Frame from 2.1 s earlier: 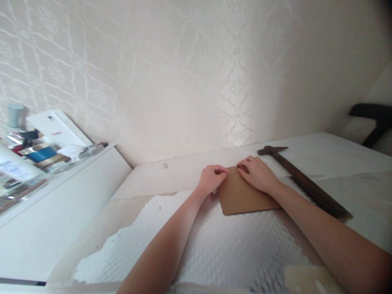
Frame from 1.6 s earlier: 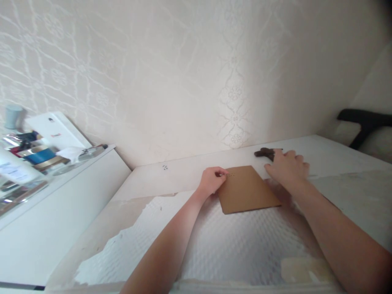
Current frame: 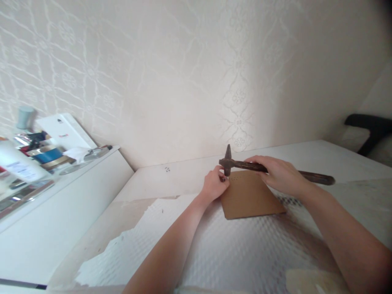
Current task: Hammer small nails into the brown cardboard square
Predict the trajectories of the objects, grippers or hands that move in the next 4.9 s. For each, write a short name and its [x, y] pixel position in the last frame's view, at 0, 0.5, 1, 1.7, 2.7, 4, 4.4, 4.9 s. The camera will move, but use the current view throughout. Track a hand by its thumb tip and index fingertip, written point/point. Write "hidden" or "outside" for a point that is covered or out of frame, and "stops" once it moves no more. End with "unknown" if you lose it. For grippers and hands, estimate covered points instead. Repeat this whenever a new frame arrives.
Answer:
hammer with dark wooden handle: [269, 170] [270, 171] [271, 172] [271, 171] [271, 173] [272, 166] [278, 167] [271, 168]
right hand: [262, 173]/[245, 165] [261, 173]/[246, 164] [260, 173]/[245, 165] [261, 173]/[245, 164] [260, 174]/[244, 165] [262, 168]/[248, 160] [263, 164]/[252, 155] [262, 168]/[246, 161]

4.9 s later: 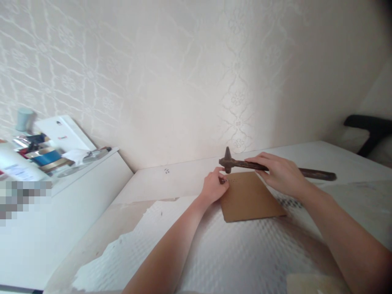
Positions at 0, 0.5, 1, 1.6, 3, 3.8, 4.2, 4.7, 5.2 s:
hammer with dark wooden handle: [271, 169] [284, 173] [288, 172] [292, 181] stops
small metal nail: hidden hidden hidden hidden hidden [233, 170] [228, 176] stops
left hand: [225, 182]/[227, 172] [225, 185]/[228, 172] [229, 181]/[227, 172] [167, 165]/[170, 162] [169, 170]/[171, 170] [228, 171]/[232, 170] [225, 178]/[229, 176] stops
right hand: [262, 169]/[245, 162] [269, 167]/[266, 156] [275, 168]/[275, 158] [242, 174]/[236, 168] [240, 174]/[235, 173] stops

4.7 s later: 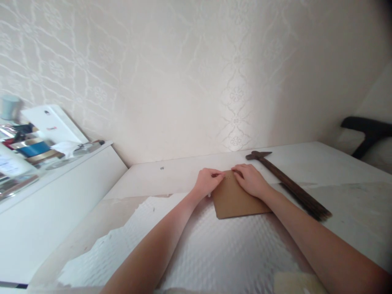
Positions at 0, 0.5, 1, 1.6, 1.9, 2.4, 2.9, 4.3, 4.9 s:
hammer with dark wooden handle: [286, 180] [286, 180] [286, 180] [286, 180] [286, 180] [286, 180] [286, 178] [262, 166] [263, 167]
left hand: [222, 176]/[225, 175] [222, 174]/[225, 177] [223, 175]/[225, 177] [223, 176]/[225, 177] [224, 177]/[225, 178] [224, 175]/[225, 179] [221, 173]/[225, 178] [215, 164]/[221, 173] [215, 164]/[222, 174]
right hand: [236, 173]/[231, 172] [235, 173]/[231, 172] [236, 173]/[231, 172] [236, 173]/[231, 172] [236, 173]/[231, 172] [237, 172]/[232, 170] [266, 169]/[268, 160] [255, 168]/[240, 163] [256, 168]/[240, 163]

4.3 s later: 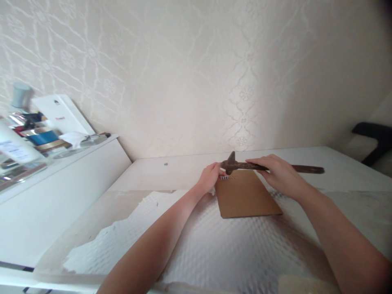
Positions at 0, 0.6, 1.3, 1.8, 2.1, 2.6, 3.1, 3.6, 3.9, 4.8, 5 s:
hammer with dark wooden handle: [269, 167] [270, 168] [269, 171] [290, 170] [292, 171] [282, 176] stops
left hand: [220, 163]/[225, 172] [220, 163]/[226, 173] [220, 163]/[226, 171] [228, 175]/[228, 171] [228, 180]/[229, 172] [226, 181]/[228, 171] stops
right hand: [261, 169]/[246, 163] [262, 169]/[245, 163] [259, 170]/[245, 164] [274, 163]/[265, 151] [272, 167]/[268, 163] [256, 172]/[255, 164] [256, 173]/[250, 165] stops

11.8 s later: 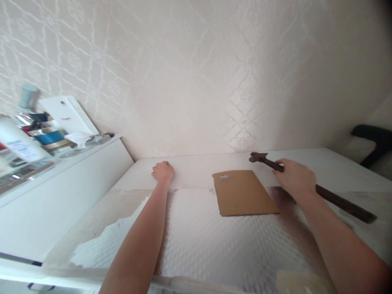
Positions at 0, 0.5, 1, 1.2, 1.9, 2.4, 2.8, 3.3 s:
hammer with dark wooden handle: [301, 179] [304, 182] [303, 182] [303, 182] [302, 184] [304, 189] stops
left hand: [167, 166]/[168, 163] [167, 167]/[169, 163] [169, 166]/[171, 164] [170, 165]/[171, 164] [170, 164]/[171, 165] [169, 163]/[170, 164] [173, 160]/[174, 161] [217, 165]/[218, 166]
right hand: [275, 167]/[276, 165] [276, 169]/[278, 167] [277, 170]/[276, 168] [276, 170]/[276, 168] [273, 168]/[276, 165] [236, 180]/[231, 173] stops

